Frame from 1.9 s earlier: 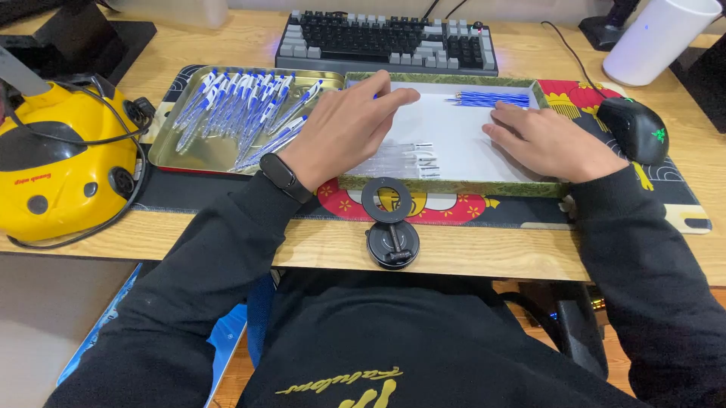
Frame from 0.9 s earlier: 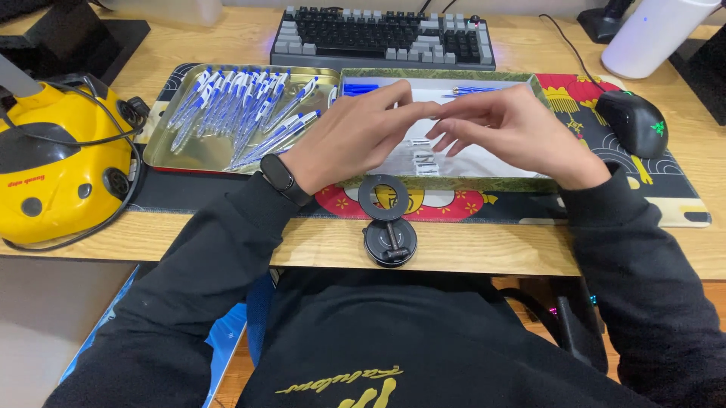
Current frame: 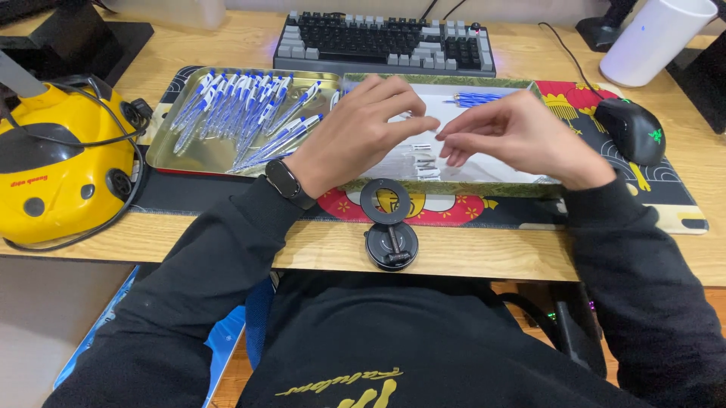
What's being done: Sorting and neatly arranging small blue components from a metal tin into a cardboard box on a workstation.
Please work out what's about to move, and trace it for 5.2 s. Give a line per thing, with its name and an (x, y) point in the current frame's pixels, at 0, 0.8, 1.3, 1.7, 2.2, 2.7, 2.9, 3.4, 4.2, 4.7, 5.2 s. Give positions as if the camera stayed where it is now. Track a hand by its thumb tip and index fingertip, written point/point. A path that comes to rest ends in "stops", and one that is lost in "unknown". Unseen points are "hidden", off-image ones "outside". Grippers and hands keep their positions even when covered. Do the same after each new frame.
clear pen barrel: (399, 118) (412, 144) (400, 151) (397, 151) (396, 147) (396, 148) (396, 146) (390, 148) (382, 150) stops
clear-barrelled pen with white clip: (295, 108) (295, 108) (295, 108) (295, 108) (295, 108) (295, 108) (295, 108) (295, 108) hidden hidden (364, 95)
small clear pen tip: (439, 136) (511, 161) hidden hidden hidden hidden hidden hidden hidden hidden hidden
left hand: (411, 117)/(428, 124) (422, 153)/(432, 137) (415, 159)/(425, 147) (411, 156)/(414, 152) (408, 153)/(409, 148) (402, 152)/(407, 147) (404, 153)/(407, 147) (404, 147)/(399, 150) (309, 113)/(310, 112) (308, 107)/(305, 108) (371, 102)/(372, 91)
right hand: (444, 142)/(438, 147) (521, 166)/(507, 163) (432, 139)/(419, 141) (421, 147)/(408, 146) (419, 146)/(405, 150) (422, 148)/(405, 151) (422, 147)/(404, 149) (415, 155)/(395, 147) (414, 161)/(393, 147) (414, 160)/(393, 147) (420, 134)/(396, 126)

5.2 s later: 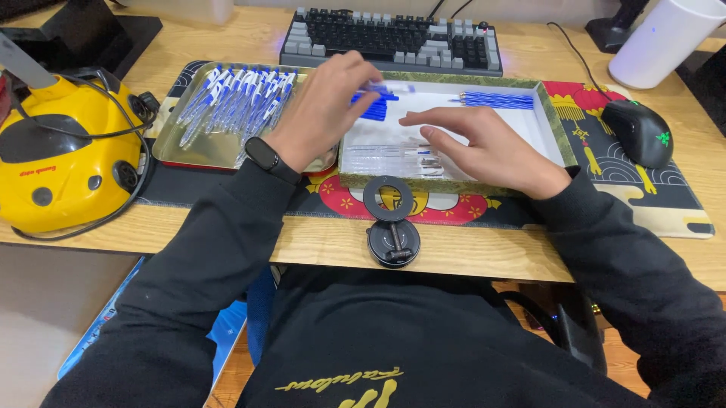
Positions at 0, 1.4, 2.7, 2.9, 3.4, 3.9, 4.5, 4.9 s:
clear-barrelled pen with white clip: (369, 91) (391, 111) (406, 115) (407, 115) (406, 114) stops
blue plastic pen plunger: hidden hidden (467, 98) (467, 99) (462, 98) (486, 135) (497, 124) (495, 121)
left hand: (376, 99)/(378, 87) (410, 115)/(411, 100) (407, 114)/(454, 92) (416, 118)/(456, 95) (399, 114)/(442, 94) (402, 115)/(435, 98) stops
right hand: (425, 132)/(401, 124) (407, 131)/(401, 143) (460, 73)/(488, 124) (459, 77)/(484, 131) (470, 92)/(479, 105) (506, 132)/(501, 136) (517, 126)/(512, 128) (508, 123)/(497, 107)

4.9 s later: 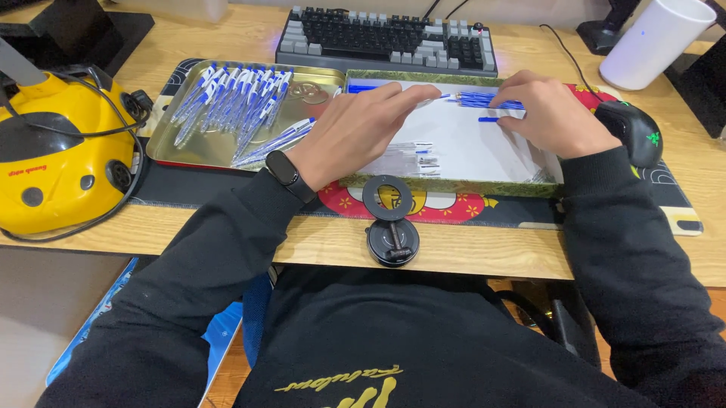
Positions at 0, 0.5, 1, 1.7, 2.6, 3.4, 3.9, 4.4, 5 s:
clear-barrelled pen with white clip: (408, 108) (409, 109) (408, 110) (410, 113) (406, 115) (384, 71) (331, 46) (333, 51) (350, 67)
blue plastic pen plunger: (490, 120) (489, 117) (496, 115) (523, 181) (527, 178) (426, 107) (361, 113) stops
left hand: (402, 112)/(431, 93) (404, 112)/(432, 93) (404, 114)/(431, 95) (407, 117)/(434, 101) (404, 118)/(432, 103) (379, 78)/(409, 46) (329, 46)/(340, 22) (332, 52)/(344, 29) (351, 65)/(365, 44)
right hand: (503, 123)/(493, 107) (502, 118)/(495, 114) (509, 119)/(509, 117) (532, 178)/(521, 184) (537, 176)/(534, 180) (438, 105)/(439, 107) (363, 116)/(363, 114) (355, 121)/(364, 117) (363, 106)/(371, 108)

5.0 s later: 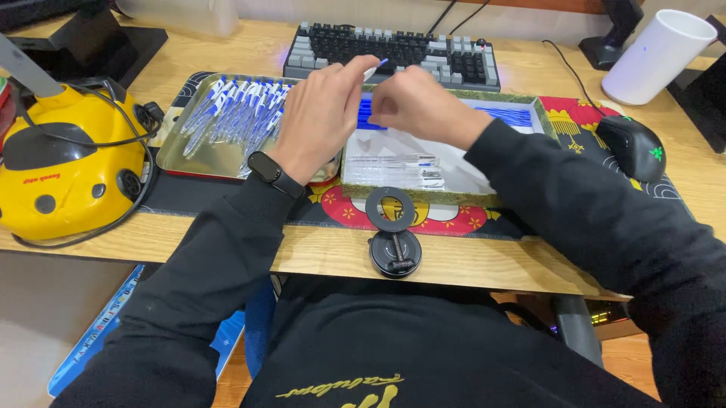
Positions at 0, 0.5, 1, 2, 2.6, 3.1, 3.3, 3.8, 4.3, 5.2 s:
clear-barrelled pen with white clip: (358, 82) (403, 126) (407, 125) (406, 124) (405, 125) (403, 126) (403, 127) (406, 133) (408, 140) (414, 136)
thin blue ink refill: hidden (430, 122) (470, 111) (486, 138) (481, 119) (483, 118) (483, 117) hidden hidden hidden
left hand: (360, 80)/(373, 59) (399, 125)/(429, 115) (400, 123)/(428, 113) (400, 122)/(427, 112) (400, 123)/(426, 112) (400, 126)/(424, 114) (399, 127)/(424, 117) (402, 134)/(429, 123) (413, 135)/(433, 137) (426, 128)/(442, 135)
right hand: (370, 119)/(378, 121) (432, 124)/(431, 143) (509, 116)/(502, 126) (503, 142)/(495, 141) (502, 122)/(497, 123) (495, 130)/(487, 122) (495, 132)/(488, 122) (477, 123)/(463, 117) (440, 155)/(433, 150) (445, 155)/(440, 157)

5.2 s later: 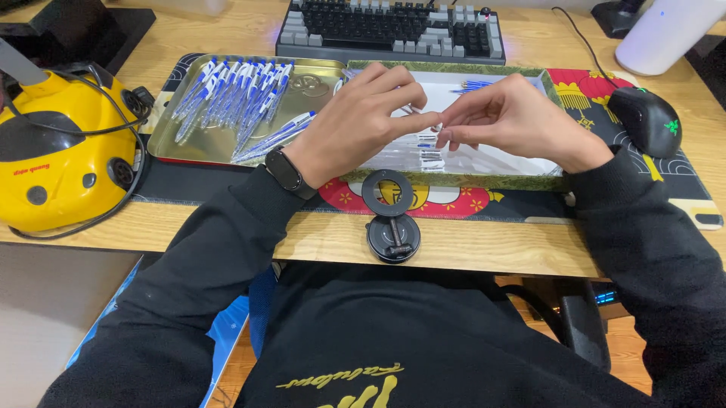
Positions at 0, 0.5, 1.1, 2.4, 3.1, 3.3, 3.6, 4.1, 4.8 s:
clear-barrelled pen with white clip: (408, 116) (415, 114) (410, 135) (402, 132) (397, 135) stops
small clear pen tip: (439, 126) (479, 113) (541, 173) hidden hidden hidden hidden hidden hidden
left hand: (421, 107)/(438, 114) (418, 120)/(437, 101) (425, 143)/(437, 133) (419, 138)/(423, 124) (401, 131)/(412, 124) (399, 130)/(408, 125) (406, 130)/(407, 133) (409, 129)/(401, 140) (410, 126)/(400, 137)
right hand: (442, 136)/(437, 137) (485, 120)/(475, 121) (566, 175)/(542, 177) (444, 121)/(429, 143) (439, 137)/(417, 133) (435, 140)/(413, 135) (432, 134)/(412, 132) stops

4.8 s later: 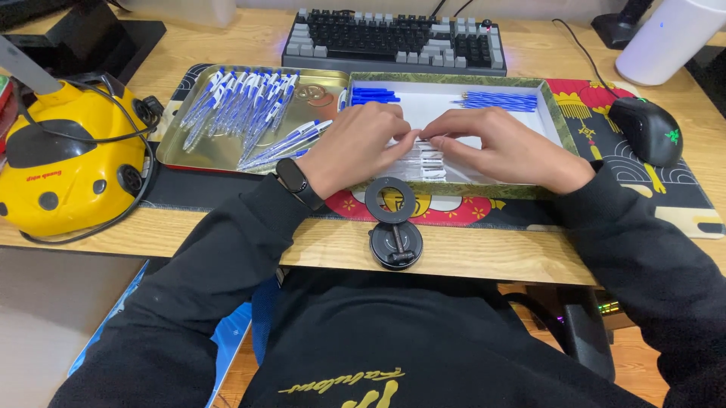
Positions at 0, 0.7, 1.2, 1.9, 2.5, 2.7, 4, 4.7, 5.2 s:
blue and white retractable pen: (290, 141) (290, 141) (290, 141) (302, 135) (333, 83) (380, 110) (400, 114) (421, 108) (424, 102)
left hand: (413, 135)/(403, 146) (333, 99)/(320, 118) (337, 119)/(324, 103) (319, 134)/(304, 133) (352, 86)/(344, 77) (397, 111)/(397, 101) (404, 112)/(428, 101) (408, 118)/(429, 103) (398, 118)/(441, 90)
right hand: (436, 143)/(414, 140) (429, 146)/(413, 146) (431, 141)/(410, 137) (425, 148)/(403, 146) (427, 133)/(407, 132) (423, 130)/(410, 146) (412, 115)/(410, 147) (469, 58)/(478, 124) (472, 63)/(493, 124)

